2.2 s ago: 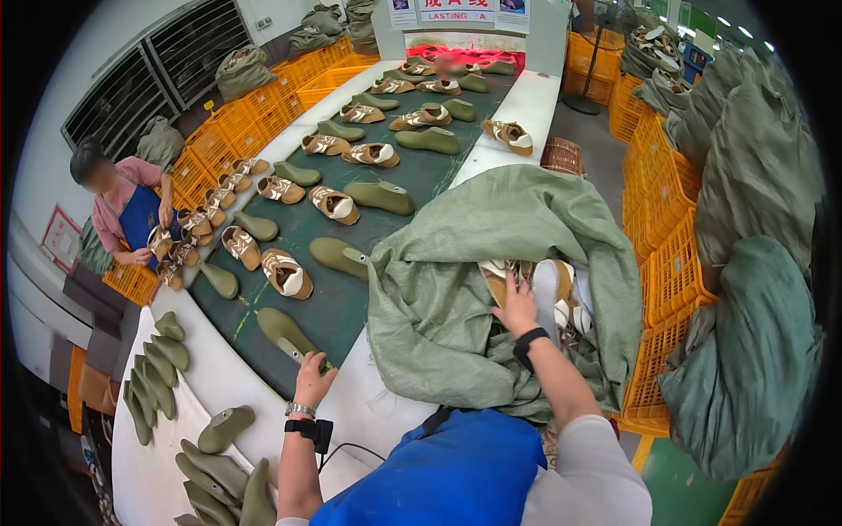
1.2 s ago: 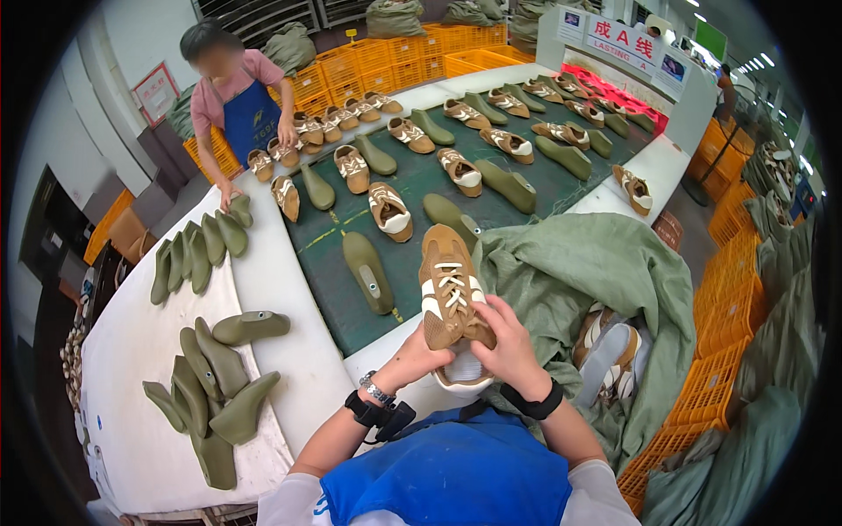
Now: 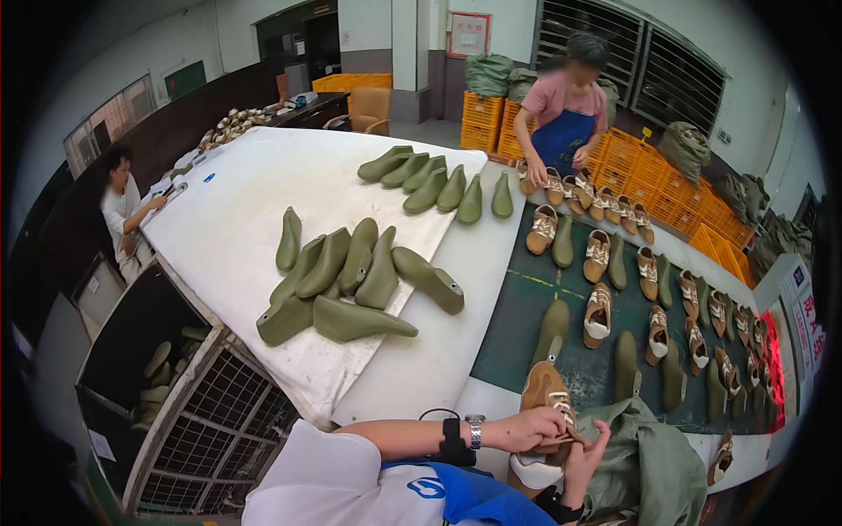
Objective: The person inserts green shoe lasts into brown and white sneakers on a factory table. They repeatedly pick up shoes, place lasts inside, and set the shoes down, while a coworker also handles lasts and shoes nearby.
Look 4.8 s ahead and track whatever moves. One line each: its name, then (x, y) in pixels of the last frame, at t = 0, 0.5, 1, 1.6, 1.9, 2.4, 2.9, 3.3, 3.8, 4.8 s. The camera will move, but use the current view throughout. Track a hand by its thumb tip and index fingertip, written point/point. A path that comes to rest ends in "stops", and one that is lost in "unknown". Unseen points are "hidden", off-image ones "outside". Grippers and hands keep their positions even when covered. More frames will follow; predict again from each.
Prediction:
brown and white sneaker: (542, 423) (496, 344) (532, 293) (542, 295) stops
green shoe last: (358, 320) (358, 320) (361, 321) (443, 345) (496, 392) (517, 393) (519, 379) (510, 391) (505, 382) (505, 382)
green shoe last: (429, 279) (429, 279) (429, 279) (429, 279) (429, 279) (423, 278) (452, 337) (477, 364) stops
green shoe last: (358, 255) (358, 255) (358, 255) (358, 255) (358, 255) (358, 255) (358, 255) (358, 255) (357, 253) (392, 275)
left hand: (545, 439)/(547, 438) (472, 369)/(474, 343) (358, 345)/(364, 315) (448, 351)/(442, 340) (499, 382)/(496, 374) (455, 282)/(440, 274) (443, 365)/(445, 358) (444, 368)/(448, 343) (351, 295)/(335, 278) (380, 316)/(374, 284)
right hand: (574, 441)/(592, 420) (496, 388)/(500, 375) (540, 330)/(538, 315) (473, 414)/(483, 381) (492, 421)/(506, 395) (499, 430)/(503, 413) (491, 413)/(496, 395) (471, 419)/(489, 397) (483, 426)/(500, 403) (532, 441)/(546, 429)

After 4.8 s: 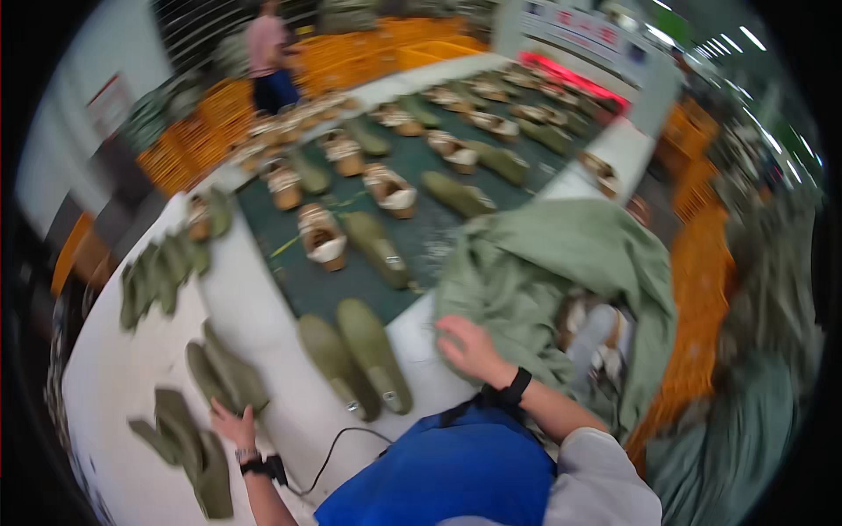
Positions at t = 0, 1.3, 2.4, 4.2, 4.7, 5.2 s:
green shoe last: (210, 377) (192, 406) stops
brown and white sneaker: hidden (424, 297) (402, 350) hidden hidden (366, 357)
brown and white sneaker: hidden hidden (574, 327) (367, 347) (369, 356) (346, 366)
left hand: (249, 407)/(216, 395) (404, 302)/(412, 291) (398, 370)/(374, 343) (378, 367)/(372, 351) (373, 375)/(387, 356) (342, 368)/(351, 360)
right hand: (447, 348)/(444, 328) (475, 382)/(474, 338) (569, 325)/(592, 318) (412, 358)/(392, 351) (402, 361)/(392, 356) (385, 370)/(375, 359)

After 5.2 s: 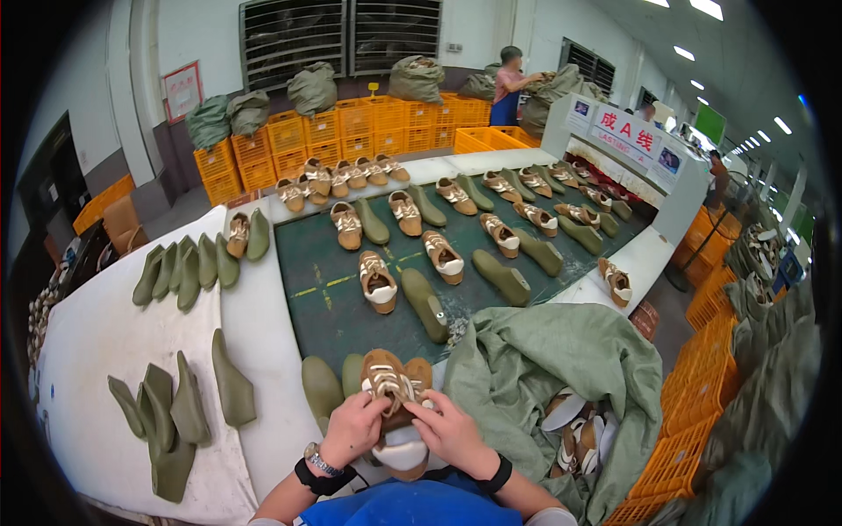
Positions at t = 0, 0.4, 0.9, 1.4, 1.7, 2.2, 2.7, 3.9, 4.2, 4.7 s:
green shoe last: (322, 392) (322, 392) (329, 407) (332, 358) (338, 335) (334, 328) (339, 321) stops
brown and white sneaker: (392, 409) (357, 377) (251, 395) (262, 416) (271, 404) (286, 321) (297, 299) stops
brown and white sneaker: hidden hidden hidden hidden hidden hidden hidden (566, 430) (538, 394) (459, 389)
left hand: (378, 411)/(389, 405) (342, 414)/(331, 385) (276, 435)/(262, 419) (281, 454)/(271, 439) (283, 442)/(274, 426) (287, 340)/(284, 334) (309, 344)/(295, 325) (436, 465)/(433, 449) (474, 422)/(470, 389) (393, 354)/(402, 363)
right hand: (420, 421)/(414, 409) (385, 410)/(390, 388) (325, 422)/(316, 403) (334, 380)/(332, 381) (345, 358)/(337, 356) (354, 361)/(345, 347) (533, 444)/(545, 433) (547, 433)/(567, 410) (576, 405)/(610, 385) (500, 423)/(526, 383)

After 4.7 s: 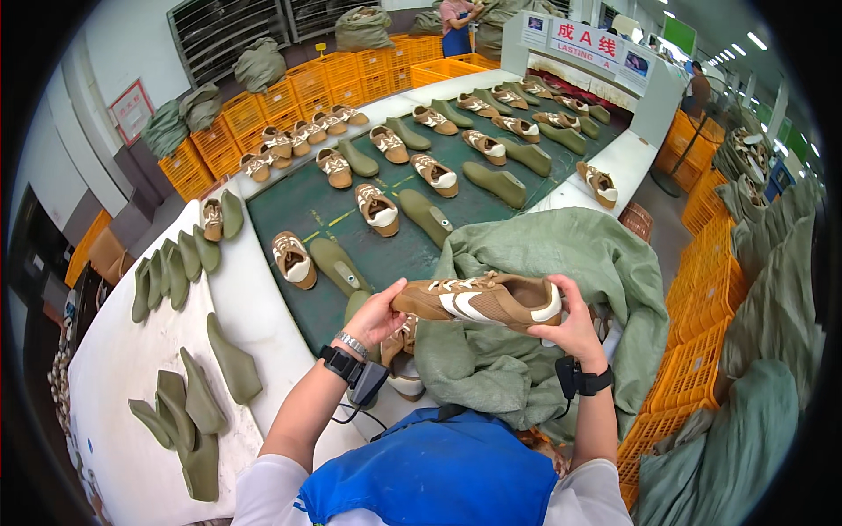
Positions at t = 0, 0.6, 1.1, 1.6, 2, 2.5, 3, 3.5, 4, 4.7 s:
brown and white sneaker: (400, 352) (377, 336) (280, 404) stops
brown and white sneaker: (479, 300) (473, 307) (394, 292) (351, 326) (367, 351) (365, 349) (361, 350) stops
left hand: (400, 278)/(411, 287) (379, 383)/(373, 364) (311, 436)/(305, 424) (364, 352)/(325, 320) (373, 367)/(347, 344) (370, 364)/(359, 346) (367, 366)/(358, 352) stops
right hand: (531, 328)/(548, 279) (490, 340)/(506, 331) (431, 332)/(440, 326) (384, 382)/(377, 346) (387, 363)/(376, 348) (390, 359)/(375, 352) (389, 364)/(374, 360) stops

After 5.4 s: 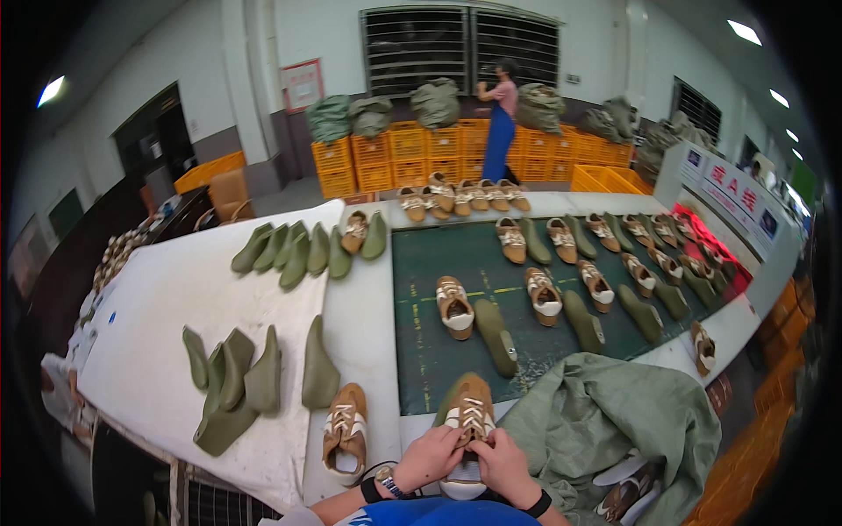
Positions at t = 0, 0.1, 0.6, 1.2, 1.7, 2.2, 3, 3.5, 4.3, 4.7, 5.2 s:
green shoe last: (447, 398) (447, 398) (447, 398) (447, 398) (447, 398) (447, 398) (447, 398) (447, 398) (447, 398) (447, 398) (418, 421)
green shoe last: (318, 367) (318, 367) (318, 367) (318, 367) (318, 367) (318, 367) (315, 350) (335, 331) (415, 339) (408, 346) (408, 346)
brown and white sneaker: (468, 429) (469, 429) (469, 429) (470, 429) (457, 423) (383, 389) (485, 373) (496, 402) (514, 416) (522, 415) (443, 310)
left hand: (462, 450)/(462, 432) (461, 450)/(462, 432) (459, 448)/(458, 433) (460, 450)/(460, 435) (447, 436)/(443, 423) (375, 409)/(365, 394) (337, 386)/(314, 351) (330, 316)/(330, 321) (422, 356)/(421, 347) (445, 402)/(442, 379) (435, 454)/(440, 434)
right hand: (480, 456)/(471, 448) (479, 456)/(470, 449) (475, 456)/(467, 447) (478, 455)/(470, 447) (468, 449)/(462, 436) (408, 462)/(414, 443) (484, 413)/(504, 405) (480, 451)/(500, 446) (492, 470)/(515, 468) (503, 464)/(528, 460) (466, 336)/(479, 328)

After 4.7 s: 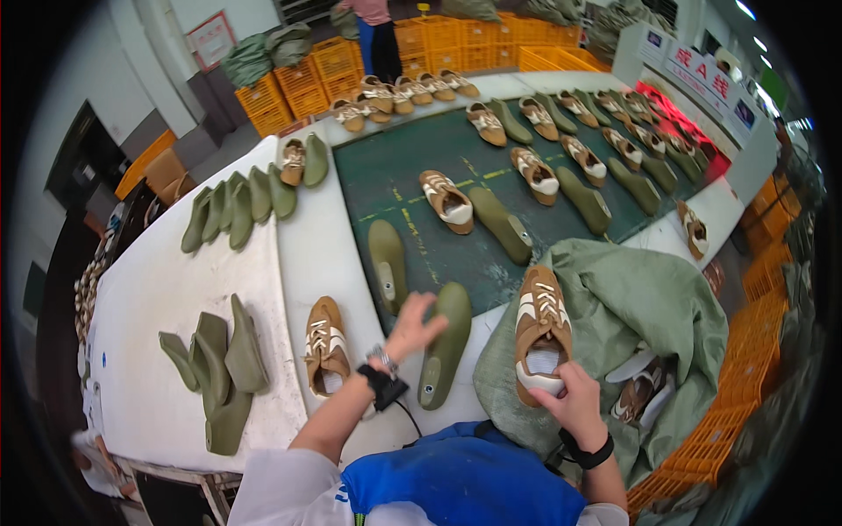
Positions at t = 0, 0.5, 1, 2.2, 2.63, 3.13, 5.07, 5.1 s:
green shoe last: (445, 345) (416, 367) (406, 359) (418, 356) (454, 372) (537, 412) stops
green shoe last: (387, 264) (387, 264) (387, 264) (405, 262) stops
brown and white sneaker: (542, 333) (431, 216) (365, 226) stops
brown and white sneaker: hidden hidden hidden hidden hidden (646, 413) (637, 368) (635, 365)
large green woven sack: (612, 345) (612, 345) (612, 345) (612, 345) (612, 345) (622, 367) (643, 347) (643, 347)
left hand: (444, 326)/(434, 299) (449, 386)/(448, 363) (449, 398)/(448, 374) (438, 398)/(439, 373) (430, 396)/(434, 368) (530, 415)/(539, 390) (632, 349)/(633, 317) (630, 348)/(626, 322)
right hand: (531, 392)/(557, 382) (455, 250)/(469, 236) (368, 242)/(374, 233) (406, 289)/(402, 260) (568, 357)/(571, 369) (668, 419)/(676, 422) (689, 380)/(690, 363) (690, 375)/(691, 359)

